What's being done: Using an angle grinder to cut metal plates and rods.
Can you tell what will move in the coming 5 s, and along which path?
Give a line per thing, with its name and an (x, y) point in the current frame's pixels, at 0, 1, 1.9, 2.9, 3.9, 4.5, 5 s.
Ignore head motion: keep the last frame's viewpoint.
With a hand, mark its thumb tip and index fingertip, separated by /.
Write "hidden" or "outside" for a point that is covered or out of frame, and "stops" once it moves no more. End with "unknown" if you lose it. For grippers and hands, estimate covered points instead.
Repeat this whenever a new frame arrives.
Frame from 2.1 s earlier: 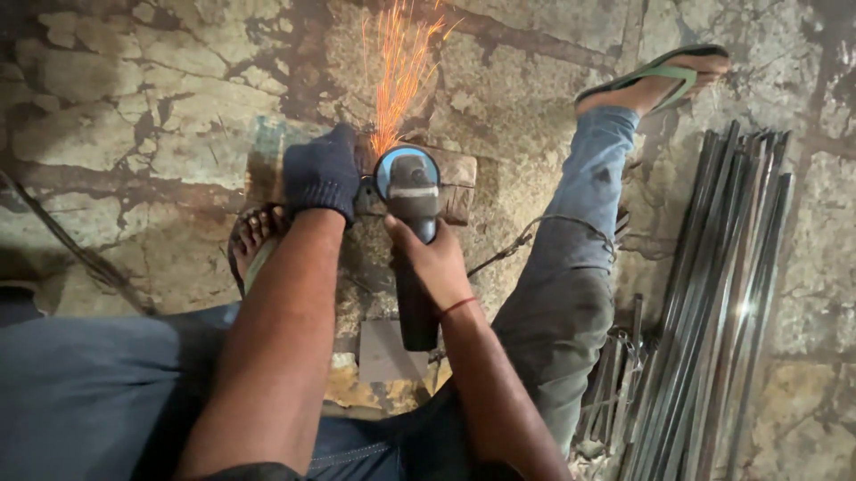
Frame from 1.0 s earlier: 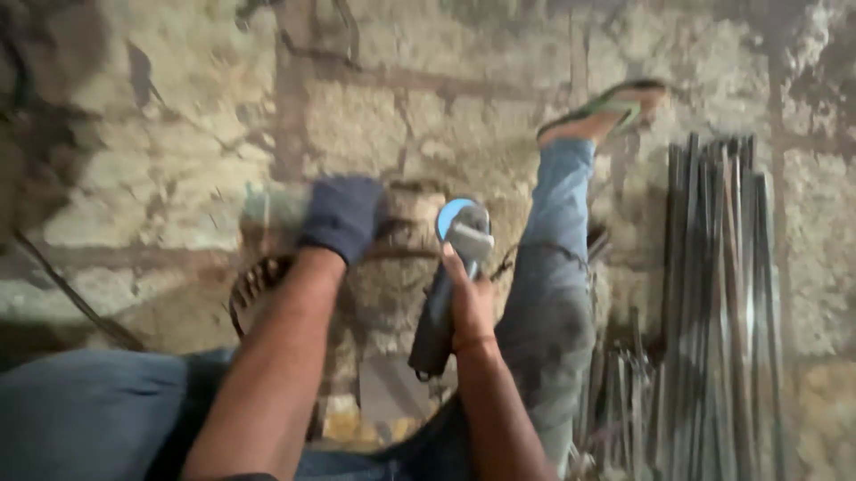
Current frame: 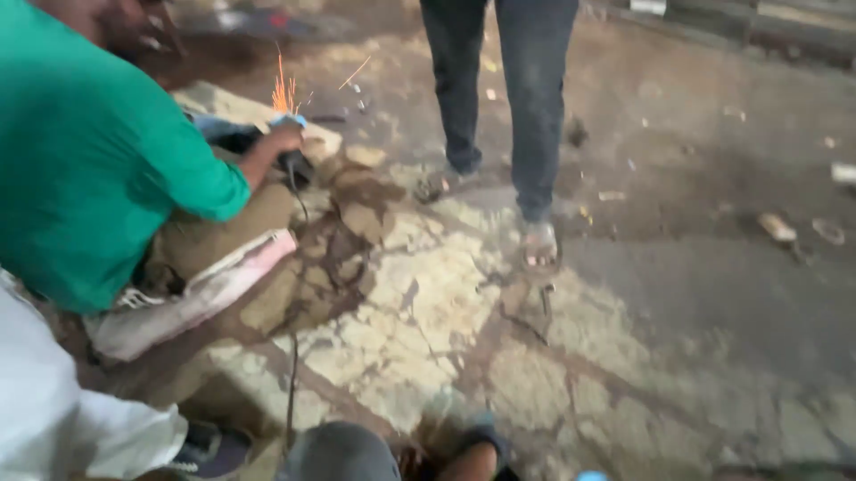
angle grinder with blue disc: hidden outside outside outside outside (527, 475) outside
left hand: (410, 284)/(405, 289) (463, 394)/(461, 400) (470, 398)/(467, 403) (468, 400)/(466, 401) (467, 398)/(465, 399) (467, 402)/(466, 399) (466, 399)/(467, 392)

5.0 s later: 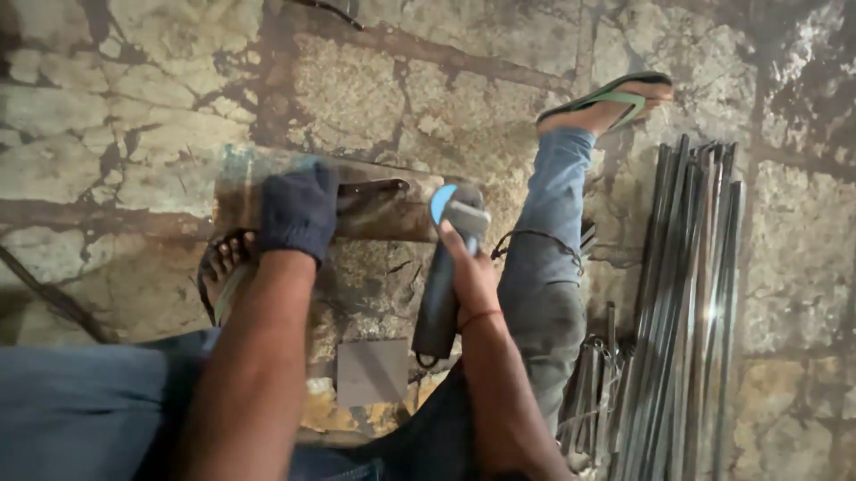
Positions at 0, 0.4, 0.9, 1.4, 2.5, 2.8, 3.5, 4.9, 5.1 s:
angle grinder with blue disc: (449, 262) (455, 261) (455, 256) (408, 256) (419, 253) (421, 255) (416, 263) (424, 258) (442, 265)
dark bent metal strip: (350, 194) (355, 170) (348, 197) (353, 193) (354, 172) (356, 169) hidden (347, 167) (351, 164)
left hand: (324, 185)/(322, 175) (333, 168)/(334, 170) (322, 171)/(320, 180) (337, 175)/(334, 182) (324, 173)/(323, 182) (327, 172)/(326, 179) unknown
right hand: (444, 226)/(441, 237) (457, 229)/(446, 243) (446, 234)/(441, 244) (392, 242)/(397, 246) (416, 229)/(410, 243) (417, 232)/(410, 245) (404, 240)/(406, 244) (411, 234)/(412, 244) (436, 231)/(431, 241)

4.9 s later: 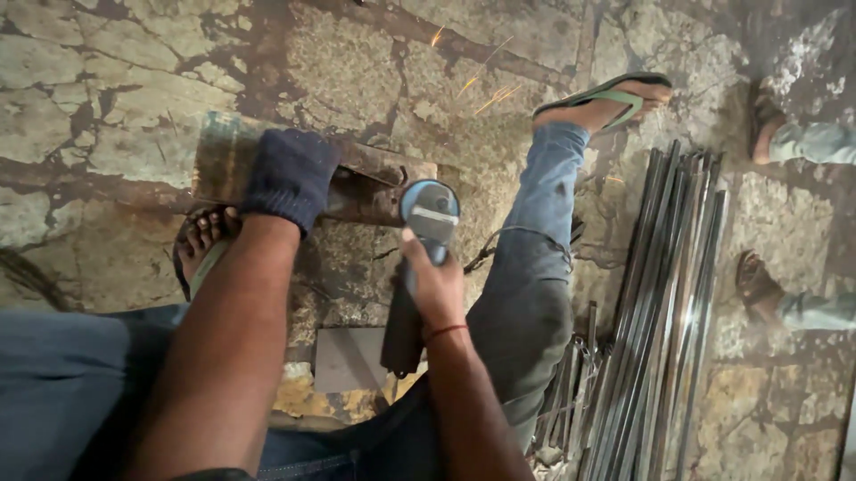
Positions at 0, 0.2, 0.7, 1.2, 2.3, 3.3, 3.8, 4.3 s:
angle grinder with blue disc: (420, 261) (437, 269) (414, 245) (437, 258) (439, 256) (399, 252) (416, 251) (416, 251)
left hand: (322, 155)/(320, 162) (326, 156)/(323, 161) (326, 156)/(324, 159) (319, 153)/(315, 155) (313, 149)/(298, 148) (325, 149)/(313, 156) (323, 146)/(307, 155) (321, 146)/(304, 154)
right hand: (409, 235)/(408, 245) (435, 235)/(428, 243) (412, 219)/(405, 228) (441, 225)/(429, 236) (440, 227)/(432, 233) (387, 224)/(385, 233) (407, 226)/(404, 234) (401, 227)/(400, 235)

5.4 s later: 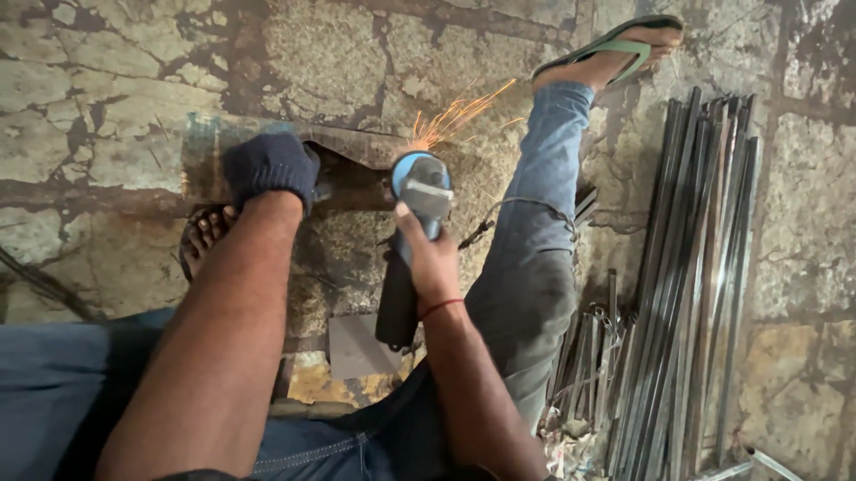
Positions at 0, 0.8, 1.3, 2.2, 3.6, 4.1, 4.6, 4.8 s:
angle grinder with blue disc: (413, 238) (425, 250) (421, 247) (415, 250) (434, 247) (418, 255) (399, 253) (393, 254)
dark bent metal strip: (330, 143) (351, 146) (350, 144) (355, 147) (349, 164) (345, 148) stops
left hand: (307, 144)/(292, 155) (315, 139)/(313, 147) (311, 146)/(311, 156) (323, 143)/(320, 152) (324, 162)/(321, 169) (312, 146)/(308, 160) (322, 151)/(316, 161) (322, 152)/(318, 159)
right hand: (403, 212)/(403, 217) (439, 213)/(416, 234) (443, 208)/(412, 227) (440, 219)/(406, 234) (444, 214)/(424, 230) (426, 223)/(407, 241) (414, 221)/(389, 239) (407, 222)/(389, 234)

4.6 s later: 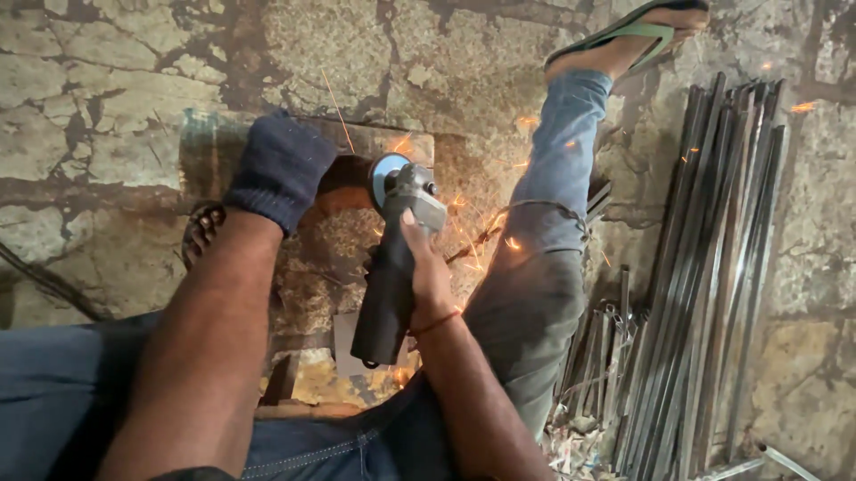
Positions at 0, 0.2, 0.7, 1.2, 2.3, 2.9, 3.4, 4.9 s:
angle grinder with blue disc: (397, 250) (391, 250) (398, 249) (397, 264) (406, 254) (407, 214) (404, 225) (424, 230)
dark bent metal strip: (345, 142) (339, 143) (345, 143) (347, 153) (346, 143) (320, 139) (322, 141) (315, 138)
left hand: (317, 146)/(313, 156) (317, 147)/(314, 154) (314, 152)/(313, 158) (320, 154)/(317, 162) (315, 152)/(323, 141) (298, 140)/(290, 141) (295, 150)/(297, 145) (263, 119)/(251, 142)
right hand: (411, 216)/(387, 235) (403, 218)/(387, 230) (421, 219)/(391, 230) (397, 233)/(389, 244) (401, 228)/(399, 235) (390, 189)/(396, 202) (391, 193)/(396, 208) (413, 208)/(415, 207)

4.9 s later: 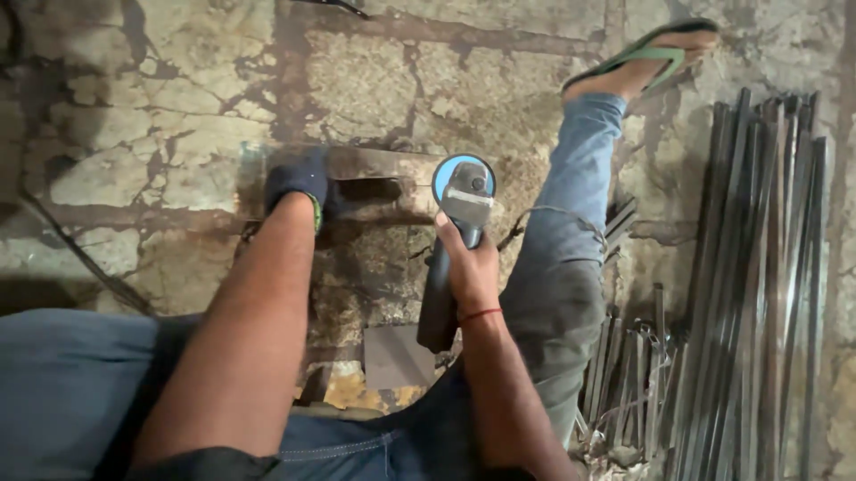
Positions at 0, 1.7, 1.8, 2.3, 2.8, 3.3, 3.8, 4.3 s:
angle grinder with blue disc: (455, 240) hidden (419, 277) (444, 261) (424, 259) (420, 252) (411, 250) (411, 262)
dark bent metal strip: (354, 164) (341, 182) (342, 179) (352, 173) (362, 168) (365, 172) stops
left hand: (311, 149)/(299, 170) (267, 165)/(256, 188) (277, 162)/(265, 184) (332, 190)/(328, 188) (339, 176)/(341, 177) (340, 172)/(342, 177) (351, 170)/(349, 178) (348, 168)/(347, 174)

